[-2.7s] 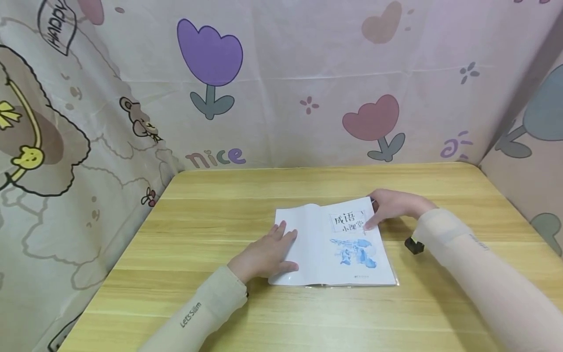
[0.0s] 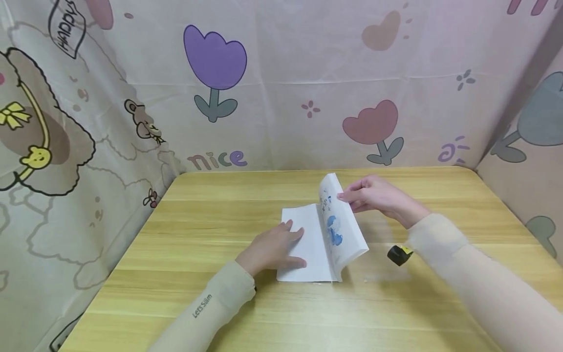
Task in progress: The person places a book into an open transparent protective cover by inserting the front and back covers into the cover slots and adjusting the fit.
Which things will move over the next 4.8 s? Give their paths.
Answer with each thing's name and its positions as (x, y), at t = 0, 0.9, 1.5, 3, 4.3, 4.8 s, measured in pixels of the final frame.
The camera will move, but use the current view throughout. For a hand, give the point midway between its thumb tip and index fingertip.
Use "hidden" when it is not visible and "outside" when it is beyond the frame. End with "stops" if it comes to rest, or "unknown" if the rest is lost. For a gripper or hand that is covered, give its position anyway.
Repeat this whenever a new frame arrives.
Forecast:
yellow paperback book: (325, 238) (309, 244) stops
left hand: (300, 249) (293, 232) (291, 237) (273, 248) (265, 235) (307, 220)
right hand: (335, 201) (301, 212) (291, 219) (308, 207) (338, 210) (324, 214)

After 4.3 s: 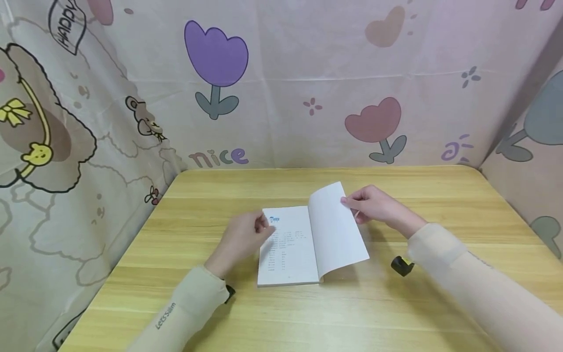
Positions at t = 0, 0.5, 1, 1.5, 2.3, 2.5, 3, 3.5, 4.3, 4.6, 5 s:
left hand: (266, 234) (309, 219) (312, 225) unknown
right hand: (340, 209) (326, 213) (322, 217) (337, 219) (341, 233) stops

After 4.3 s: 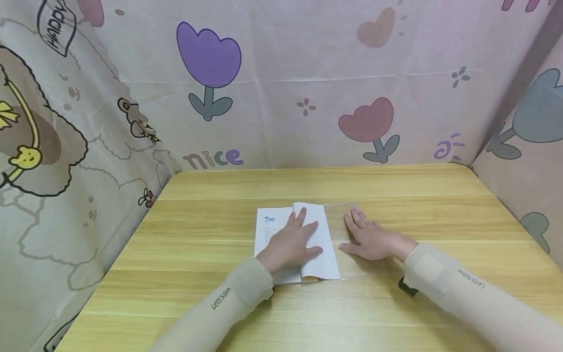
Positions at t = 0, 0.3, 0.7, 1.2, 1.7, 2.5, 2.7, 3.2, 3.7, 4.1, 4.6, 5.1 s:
left hand: (316, 237) (316, 238) (316, 238) (318, 239) (318, 239) (319, 238) (320, 237) (324, 237) (329, 236) (317, 235) (305, 238) (305, 238)

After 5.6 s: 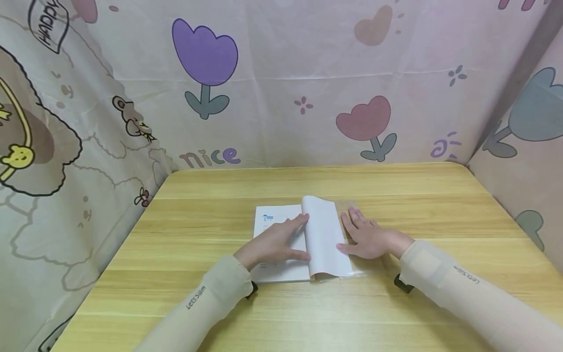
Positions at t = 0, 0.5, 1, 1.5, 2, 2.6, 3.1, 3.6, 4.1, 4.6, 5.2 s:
yellow paperback book: (306, 242) (307, 242) (308, 242) (310, 242) (314, 242) (315, 242) (316, 241) (317, 241) (317, 240) (319, 239) (322, 238)

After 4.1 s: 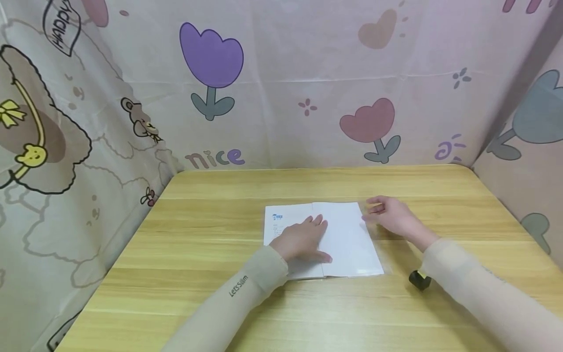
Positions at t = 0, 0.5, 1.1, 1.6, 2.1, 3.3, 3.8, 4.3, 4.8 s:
yellow paperback book: (320, 241) (323, 240) (325, 238) (326, 237) (334, 237) (350, 233) (348, 232) (338, 232) (326, 238)
transparent plastic book cover: (350, 241) (354, 239) (353, 235) (354, 233) (362, 234) (374, 228) (369, 226) (355, 227) (333, 237)
left hand: (325, 241) (325, 240) (327, 236) (322, 233) (296, 231) (300, 231) (295, 227) stops
right hand: (361, 211) (362, 219) (357, 216) (358, 216) (369, 215) (386, 201) (382, 191) (362, 199) (335, 220)

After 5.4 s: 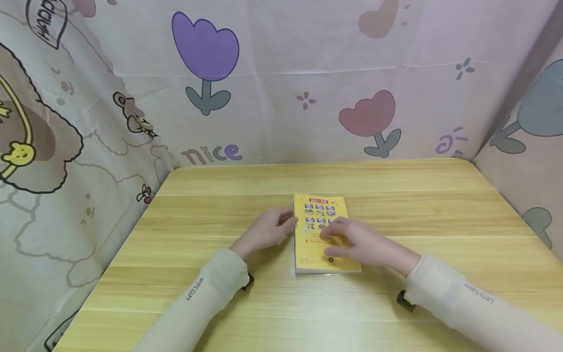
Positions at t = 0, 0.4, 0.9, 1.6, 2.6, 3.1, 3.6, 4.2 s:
left hand: (292, 214) (293, 223) (298, 227) (300, 227) (302, 225) (304, 226) (326, 203) (331, 190)
right hand: (318, 246) (319, 263) (319, 255) (359, 256) (358, 252) (353, 252) (349, 254) (348, 254)

